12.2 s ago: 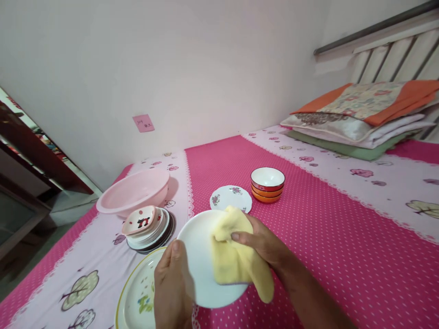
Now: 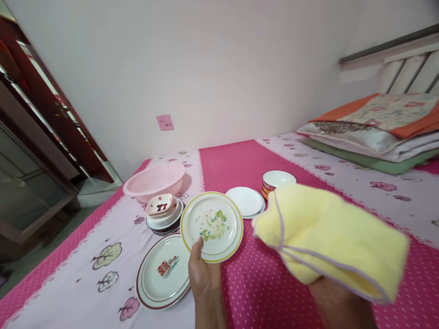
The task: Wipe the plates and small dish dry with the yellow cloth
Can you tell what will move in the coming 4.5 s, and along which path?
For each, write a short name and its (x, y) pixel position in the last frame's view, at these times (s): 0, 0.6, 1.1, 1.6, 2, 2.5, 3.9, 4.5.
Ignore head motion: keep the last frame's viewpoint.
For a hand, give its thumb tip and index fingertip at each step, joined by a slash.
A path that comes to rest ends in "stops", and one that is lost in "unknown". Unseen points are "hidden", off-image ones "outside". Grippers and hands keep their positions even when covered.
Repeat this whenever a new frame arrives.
yellow cloth: (326, 238) (210, 233) (237, 230) (273, 221) (219, 231) (225, 225) (237, 229) (234, 237)
yellow-rimmed floral plate: (212, 227) (201, 231) (209, 230) (210, 231) (212, 230) (218, 233) hidden (216, 231)
left hand: (204, 235)/(199, 224) (201, 239)/(202, 229) (200, 233)/(200, 225) (197, 233)/(198, 225) (202, 232)/(210, 221) (203, 231)/(208, 219) (205, 233)/(219, 219) (190, 234)/(201, 219)
right hand: (324, 223)/(295, 223) (219, 252)/(212, 240) (248, 214)/(244, 213) (279, 202)/(276, 196) (213, 249)/(206, 234) (215, 242)/(203, 224) (220, 236)/(205, 221) (236, 222)/(238, 206)

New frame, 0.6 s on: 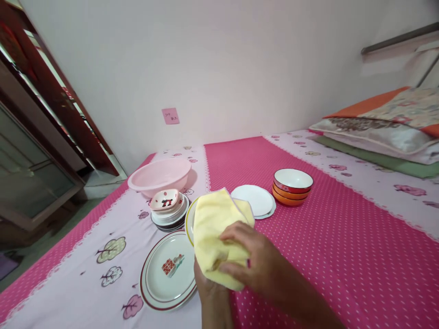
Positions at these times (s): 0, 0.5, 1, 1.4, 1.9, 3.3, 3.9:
yellow cloth: (219, 233) (250, 231) (291, 224) (230, 231) (234, 224) (249, 230) (243, 237)
yellow-rimmed floral plate: (209, 230) (217, 229) (218, 230) (221, 229) (227, 233) hidden (225, 231)
left hand: (208, 238)/(209, 228) (207, 232)/(206, 223) (204, 231)/(205, 223) (209, 231)/(218, 219) (210, 230)/(216, 217) (212, 232)/(228, 218) (197, 233)/(208, 217)
right hand: (229, 254)/(222, 241) (263, 215)/(257, 213) (300, 203)/(295, 197) (223, 251)/(215, 235) (224, 242)/(211, 223) (230, 237)/(214, 220) (246, 222)/(248, 205)

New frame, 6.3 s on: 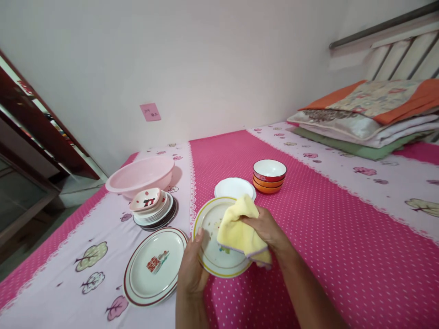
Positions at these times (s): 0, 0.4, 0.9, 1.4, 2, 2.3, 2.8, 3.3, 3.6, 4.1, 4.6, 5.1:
yellow cloth: (242, 230) (227, 227) (231, 228) (231, 226) (217, 252) (230, 221) (243, 232) (253, 237) (246, 226) (225, 227) (244, 230) (222, 230)
yellow-rimmed floral plate: (224, 238) (224, 235) (227, 248) (203, 225) (198, 225) (205, 227) (250, 265) (248, 263) (229, 244) (199, 219) (222, 244) (195, 224)
left hand: (202, 228)/(207, 218) (197, 223)/(214, 212) (200, 225)/(212, 213) (175, 232)/(188, 214) (173, 235)/(193, 220) (182, 229)/(193, 213) (230, 237)/(237, 227) (224, 240)/(231, 234) (200, 232)/(203, 219) (180, 227)/(183, 213) (200, 227)/(198, 217) (172, 235)/(167, 227)
right hand: (237, 216)/(239, 211) (228, 212)/(237, 192) (212, 222)/(216, 199) (219, 219)/(220, 207) (217, 261)/(204, 261) (236, 227)/(227, 227) (239, 222)/(234, 207) (241, 232)/(243, 225) (237, 218)/(236, 209) (223, 212)/(218, 208) (238, 220)/(234, 214) (219, 219)/(213, 216)

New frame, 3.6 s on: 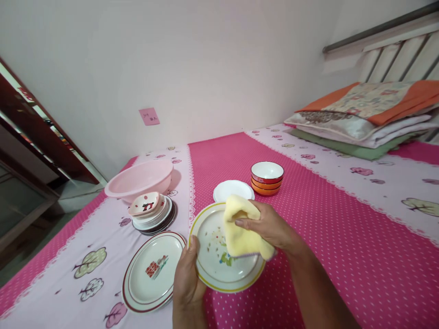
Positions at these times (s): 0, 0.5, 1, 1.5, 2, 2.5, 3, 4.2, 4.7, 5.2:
yellow cloth: (244, 228) (223, 229) (242, 233) (221, 233) (226, 217) (207, 236) (212, 232) (233, 224) (215, 231) (228, 216)
yellow-rimmed floral plate: (227, 247) (198, 222) (220, 247) (193, 228) (203, 207) (194, 230) (195, 228) (220, 231) (199, 229) (235, 236)
left hand: (198, 235)/(202, 222) (178, 231)/(182, 217) (199, 231)/(197, 221) (170, 239)/(166, 231) (178, 227)/(189, 217) (187, 234)/(190, 224) (190, 233)/(201, 221) (198, 233)/(208, 218) (179, 237)/(195, 221) (208, 229)/(218, 219)
right hand: (235, 221)/(234, 212) (221, 215)/(217, 211) (236, 223)/(232, 216) (217, 222)/(211, 219) (222, 227)/(219, 211) (217, 242)/(200, 237) (209, 277)/(200, 235) (206, 236)/(195, 227) (210, 252)/(201, 236) (213, 226)/(203, 226)

